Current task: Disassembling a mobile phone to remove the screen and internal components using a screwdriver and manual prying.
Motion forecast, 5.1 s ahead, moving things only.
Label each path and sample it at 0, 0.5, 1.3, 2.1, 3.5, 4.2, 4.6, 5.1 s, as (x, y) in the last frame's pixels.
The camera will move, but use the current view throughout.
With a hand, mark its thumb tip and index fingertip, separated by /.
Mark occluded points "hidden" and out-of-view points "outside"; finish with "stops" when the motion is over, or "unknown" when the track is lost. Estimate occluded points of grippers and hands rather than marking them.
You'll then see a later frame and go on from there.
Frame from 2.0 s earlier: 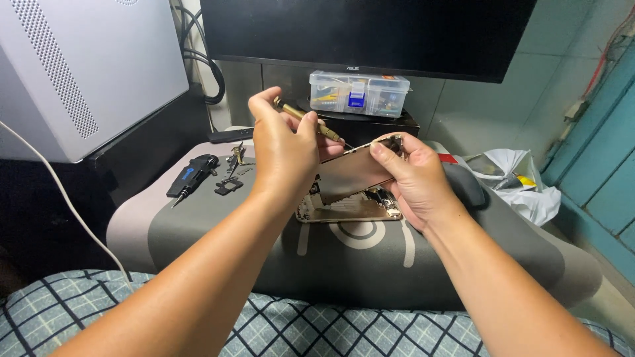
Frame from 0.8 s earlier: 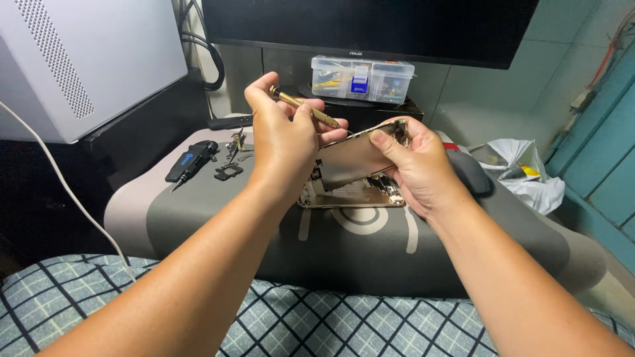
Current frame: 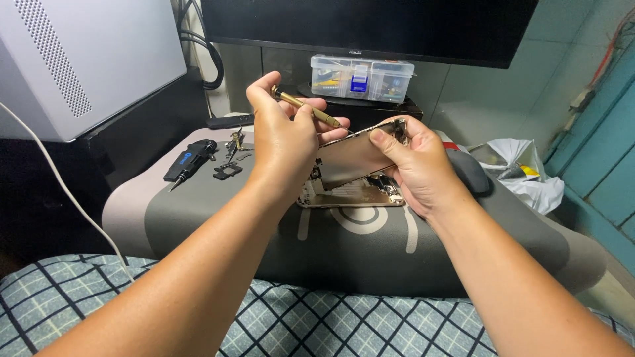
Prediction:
gold precision screwdriver: (310, 110) (310, 112) (309, 112) (310, 114) (312, 110) (348, 79) stops
left hand: (301, 108)/(274, 79) (300, 110)/(274, 81) (301, 112)/(270, 82) (301, 111)/(271, 84) (303, 103)/(275, 74) (343, 71)/(359, 17) (342, 57)/(363, 16) (356, 48)/(364, 19)

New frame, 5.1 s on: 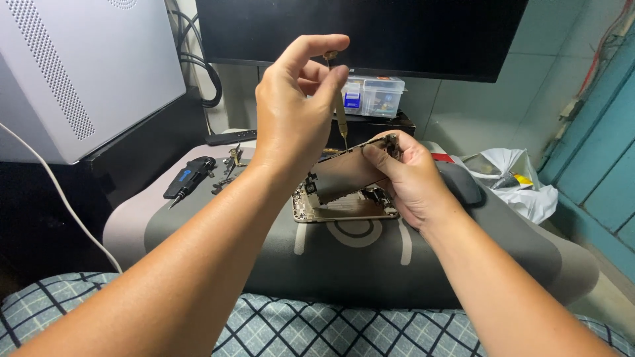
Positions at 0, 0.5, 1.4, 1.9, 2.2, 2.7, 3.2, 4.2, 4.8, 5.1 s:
gold precision screwdriver: (338, 101) (334, 114) hidden hidden hidden (272, 110) (211, 143) (230, 156) (219, 174) (214, 182)
white-framed phone screen assembly: (352, 170) (353, 170) (377, 138) (387, 139) (390, 137) (384, 137) (388, 148) (377, 147) stops
left hand: (343, 71)/(350, 45) (330, 69)/(340, 39) (339, 137)/(345, 154) (353, 155)/(356, 171) (373, 152)/(350, 165) (277, 120)/(275, 69) (235, 157)/(246, 171) (212, 142)/(207, 131) (214, 146)/(218, 144) (221, 165)/(222, 154)
right hand: (368, 147)/(373, 144) (368, 147)/(373, 144) (383, 135)/(385, 134) (375, 149)/(374, 143) (373, 148)/(381, 156) (374, 139)/(357, 141) (377, 148)/(381, 141) (366, 152)/(370, 134) (367, 154)/(374, 122) (367, 156)/(376, 123)

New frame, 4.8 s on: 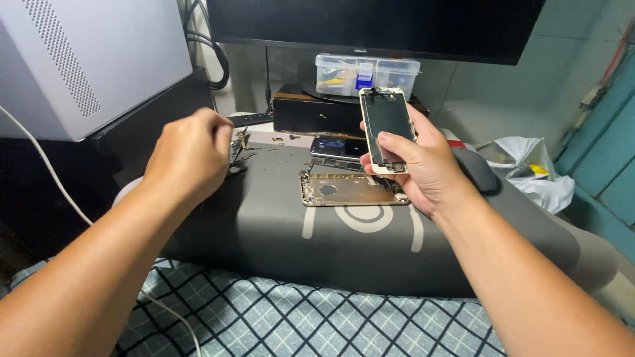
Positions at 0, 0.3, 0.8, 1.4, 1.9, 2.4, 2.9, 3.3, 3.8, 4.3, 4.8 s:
gold precision screwdriver: (225, 153) (220, 161) (209, 178) stops
white-framed phone screen assembly: (387, 130) (390, 131) (388, 132) (388, 132) (388, 132) (386, 131) (387, 132) (386, 134) (380, 135) (365, 141) (365, 143)
black and silver screwdriver: (204, 156) (204, 156) (204, 156) (215, 150) (212, 92) (224, 115) (229, 119) (230, 119) (264, 115) (302, 131) (306, 133)
left hand: (220, 125)/(223, 123) (226, 146)/(228, 134) (196, 161)/(189, 171) (211, 158)/(181, 155) (218, 105)/(216, 117) (236, 124)/(191, 89) (242, 131)/(201, 91) (239, 130)/(201, 92) (278, 115)/(231, 89) (317, 126)/(273, 101) (320, 129)/(278, 101)
right hand: (378, 135)/(386, 103) (378, 137)/(388, 103) (379, 136)/(379, 106) (377, 138)/(386, 104) (376, 137)/(388, 102) (376, 138)/(389, 100) (380, 137)/(393, 100) (379, 132)/(376, 123) (364, 135)/(365, 128) (335, 161)/(342, 147) (336, 162)/(342, 152)

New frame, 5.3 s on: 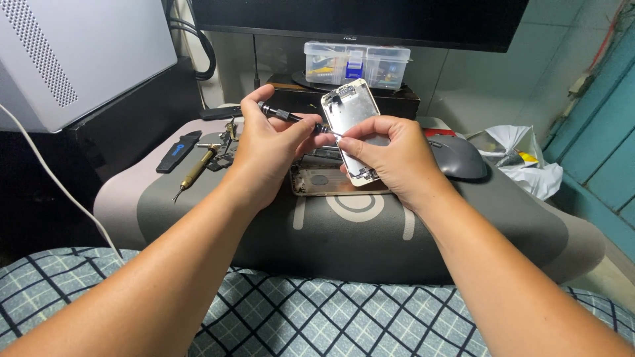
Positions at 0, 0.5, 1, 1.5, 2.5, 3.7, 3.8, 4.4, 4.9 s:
white-framed phone screen assembly: (356, 133) (357, 131) (357, 131) (358, 131) (387, 122) stops
black and silver screwdriver: (295, 119) (295, 119) (295, 118) (297, 118) (315, 128) (320, 133) stops
left hand: (310, 123)/(268, 93) (309, 122)/(267, 92) (312, 122)/(271, 89) (309, 115)/(270, 91) (323, 111)/(304, 118) (313, 107)/(314, 122) (314, 109)/(316, 122) (311, 122)/(314, 112) (310, 124)/(315, 116)
right hand: (328, 153)/(335, 144) (328, 155)/(335, 145) (327, 158)/(336, 147) (329, 155)/(338, 126) (384, 118)/(388, 105) stops

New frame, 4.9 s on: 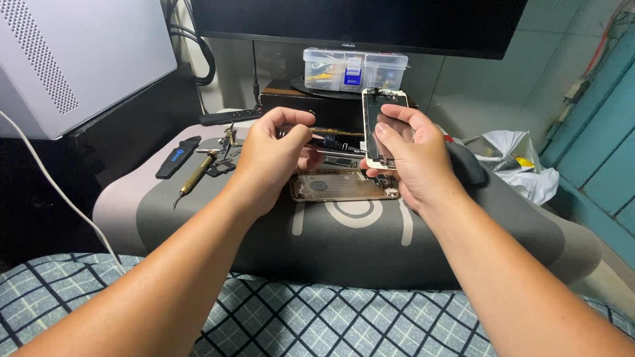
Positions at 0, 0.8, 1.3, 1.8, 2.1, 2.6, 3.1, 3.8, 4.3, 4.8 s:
white-framed phone screen assembly: (387, 129) (389, 128) (387, 125) (368, 104) (371, 121) (388, 150) (386, 162) (376, 174) (373, 183) (372, 182)
black and silver screwdriver: (317, 141) (321, 140) (310, 136) (246, 117) (216, 118) (217, 127) (219, 129) (294, 125) (298, 128) (299, 129)
left hand: (309, 131)/(313, 123) (315, 131)/(315, 129) (302, 125)/(298, 119) (240, 110)/(208, 102) (207, 107)/(186, 90) (206, 119)/(191, 100) (208, 121)/(195, 102) (279, 109)/(266, 102) (285, 113)/(275, 104) (287, 114)/(278, 105)
right hand: (379, 127)/(385, 111) (382, 127)/(388, 112) (379, 135)/(408, 96) (370, 123)/(386, 111) (395, 107)/(402, 111) (395, 121)/(404, 104) (380, 125)/(380, 112) (350, 137)/(352, 126) (341, 142)/(343, 133) (341, 144)/(344, 136)

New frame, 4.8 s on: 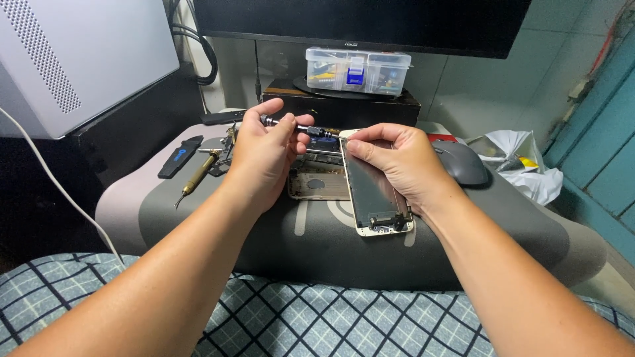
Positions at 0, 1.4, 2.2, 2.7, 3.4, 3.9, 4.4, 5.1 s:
right hand: (344, 144)/(347, 136) (346, 142)/(351, 137) (343, 147)/(348, 140) (343, 147)/(349, 141) (341, 148)/(347, 140) (351, 140)/(358, 129) stops

